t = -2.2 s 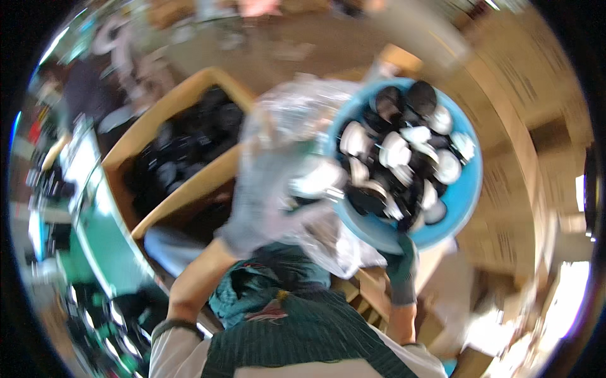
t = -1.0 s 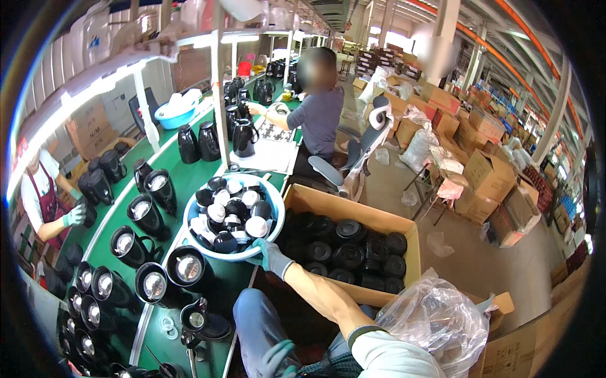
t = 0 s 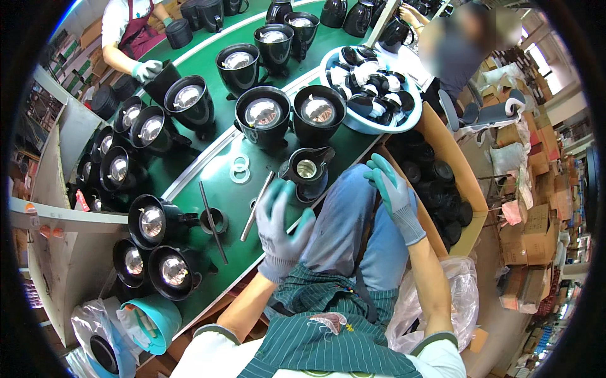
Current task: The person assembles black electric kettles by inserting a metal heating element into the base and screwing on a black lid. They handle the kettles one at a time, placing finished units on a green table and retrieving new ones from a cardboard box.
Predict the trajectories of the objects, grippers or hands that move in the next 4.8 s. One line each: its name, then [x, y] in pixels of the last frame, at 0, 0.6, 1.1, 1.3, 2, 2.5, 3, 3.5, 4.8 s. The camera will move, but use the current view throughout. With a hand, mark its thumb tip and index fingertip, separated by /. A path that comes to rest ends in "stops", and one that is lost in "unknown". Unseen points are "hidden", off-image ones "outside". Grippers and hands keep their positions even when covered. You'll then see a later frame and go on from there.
black kettle: [308, 174] [308, 174] [308, 174] [308, 174] [327, 178] [331, 174] [331, 175] [329, 180] [201, 35]
black and white screw lid: hidden hidden hidden [398, 92] [375, 176] [377, 177] [368, 178] [360, 187] [190, 17]
left hand: [309, 214]/[289, 186] [327, 198]/[305, 173] [322, 181]/[301, 169] [314, 194]/[265, 161] [350, 202]/[348, 162] [355, 195]/[355, 164] [354, 200]/[354, 159] [345, 208]/[348, 167] [194, 29]/[181, 23]
right hand: [377, 170]/[375, 157] [382, 111]/[383, 92] [385, 105]/[385, 88] [401, 96]/[407, 83] [375, 190]/[375, 161] [382, 186]/[381, 166] [384, 196]/[372, 162] [361, 208]/[369, 161] [414, 136]/[414, 118]

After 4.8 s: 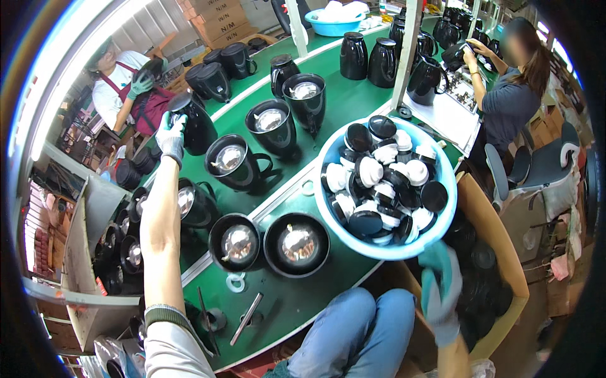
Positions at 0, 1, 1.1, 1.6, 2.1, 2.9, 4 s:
black kettle: [194, 123] [210, 142] stops
black and white screw lid: [180, 102] [196, 136] stops
black kettle: [306, 101] [375, 160] [325, 290] [297, 370] [306, 346] [329, 330] [336, 369]
round black kettle base: hidden hidden hidden hidden [445, 261] [423, 336] outside
left hand: [185, 117]/[173, 109] [194, 267]/[199, 239] [235, 314]/[246, 295] [296, 368]/[307, 349] [282, 332]/[306, 327] [286, 327]/[307, 317] [313, 354]/[331, 332]
right hand: [427, 274]/[434, 245] [444, 235]/[464, 198] [391, 340]/[410, 313] outside [435, 270]/[451, 260] [399, 377]/[436, 302] outside

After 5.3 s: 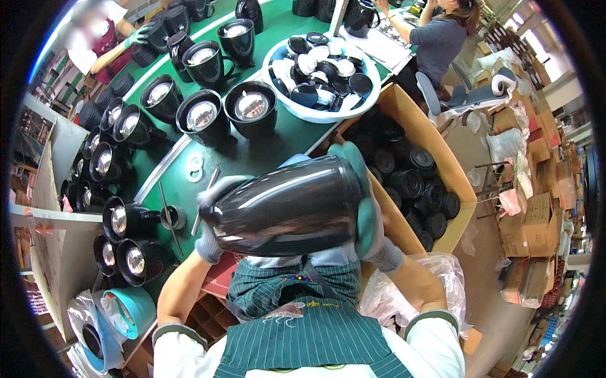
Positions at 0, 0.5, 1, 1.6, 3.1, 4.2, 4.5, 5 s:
black kettle: [284, 208] [286, 202] [294, 209] [333, 226] [310, 243] [307, 247] [321, 238] [262, 209]
round black kettle base: [354, 198] [355, 195] [364, 211] [358, 192] [309, 238] [307, 234] [331, 232] hidden
metal T-handle socket wrench: [205, 200] [205, 200] [205, 200] [205, 200] [308, 233] [209, 224] [206, 198] [209, 202]
left hand: [243, 202]/[248, 183] [246, 193]/[251, 174] [254, 192]/[261, 182] [291, 254]/[298, 224] [315, 200]/[324, 192] [174, 201]/[203, 202] [191, 195]/[179, 192] [259, 249]/[222, 202]
right hand: [355, 205]/[349, 154] [361, 215]/[357, 164] [368, 253]/[377, 178] [371, 215]/[358, 179] [356, 263]/[344, 268] [310, 274]/[311, 231] [334, 276]/[343, 231] [318, 193]/[312, 184]

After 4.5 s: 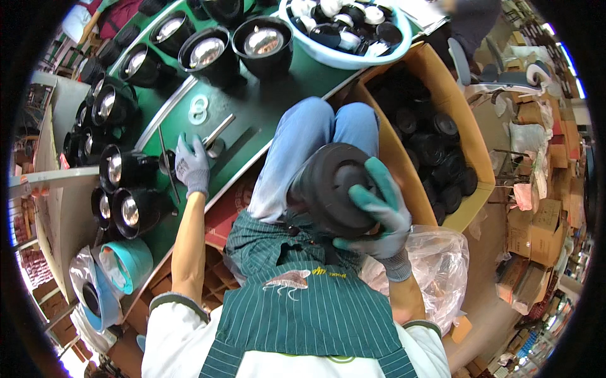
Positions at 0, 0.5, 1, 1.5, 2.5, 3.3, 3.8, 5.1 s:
black kettle: [331, 192] [268, 154] [284, 143] [294, 148] [317, 169] [378, 67] outside outside
black and white screw lid: hidden hidden hidden [337, 130] [372, 179] outside outside outside
black kettle: outside outside outside outside outside outside outside [320, 86]
left hand: [194, 138]/[182, 135] [258, 198]/[220, 141] [273, 183]/[251, 135] [296, 184]/[283, 140] [331, 205]/[343, 169] [375, 94]/[379, 87] outside [265, 79]/[294, 42]
right hand: [341, 239]/[358, 187] [334, 142]/[327, 131] [316, 38]/[329, 30] [353, 169]/[340, 98] [379, 195]/[388, 176] [436, 143]/[421, 134] [407, 145]/[390, 142] [364, 121]/[377, 69]

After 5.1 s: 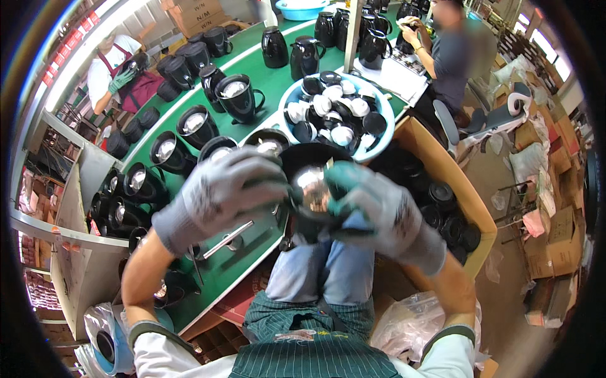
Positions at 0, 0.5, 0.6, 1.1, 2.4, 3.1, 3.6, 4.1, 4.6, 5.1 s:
black kettle: [314, 192] [306, 262] [294, 257] [280, 266] [307, 268] [322, 256] [317, 261] [324, 251] [313, 254] [317, 259]
round black kettle base: hidden hidden hidden hidden [353, 280] [379, 259] [370, 272] [380, 247] [377, 248] [378, 253]
left hand: [265, 213]/[281, 186] [277, 252]/[280, 233] [266, 243]/[279, 236] [274, 243]/[283, 237] [278, 256]/[290, 246] [287, 246]/[285, 228] [296, 239]/[305, 225] [291, 237]/[298, 221] [277, 245]/[280, 229] [282, 254]/[280, 231]
right hand: [340, 233]/[343, 197] [350, 301]/[361, 280] [348, 303]/[355, 282] [378, 230]/[390, 204] [351, 318]/[352, 245] [387, 244]/[377, 216] [366, 307]/[384, 251] [382, 230]/[364, 214] [367, 243]/[360, 219] [369, 238]/[360, 214]

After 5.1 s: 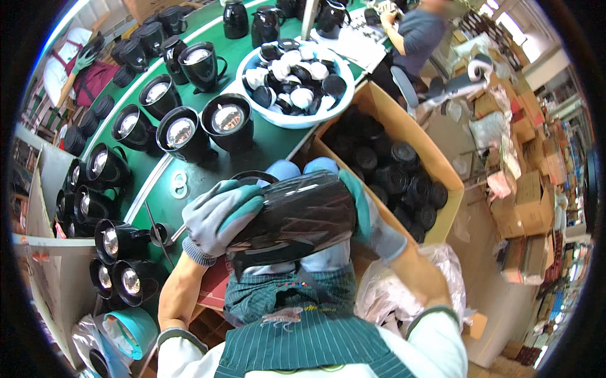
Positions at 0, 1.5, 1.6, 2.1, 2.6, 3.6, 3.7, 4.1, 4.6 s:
metal T-handle socket wrench: [182, 230] [216, 201] [269, 204] [303, 210] [298, 231] [262, 188] [221, 201] [184, 209] [186, 202]
black kettle: [289, 217] [300, 238] [303, 237] [314, 243] [296, 248] [291, 242] [295, 245] [306, 258] [255, 223]
round black kettle base: [352, 203] [300, 230] [302, 228] [311, 236] [294, 246] [295, 234] [299, 235] [310, 256] hidden
left hand: [253, 215]/[247, 188] [228, 218]/[220, 202] [262, 224]/[255, 196] [307, 228]/[283, 200] [304, 207]/[308, 192] [227, 178]/[244, 180] [216, 211]/[219, 203] [195, 222]/[173, 215] [265, 265]/[214, 222]
right hand: [342, 188]/[327, 167] [345, 210]/[318, 176] [357, 201]/[323, 171] [309, 184]/[293, 179] [352, 264]/[346, 263] [320, 274]/[323, 220] [307, 275]/[317, 220] [313, 288]/[314, 249] [308, 190]/[306, 177]

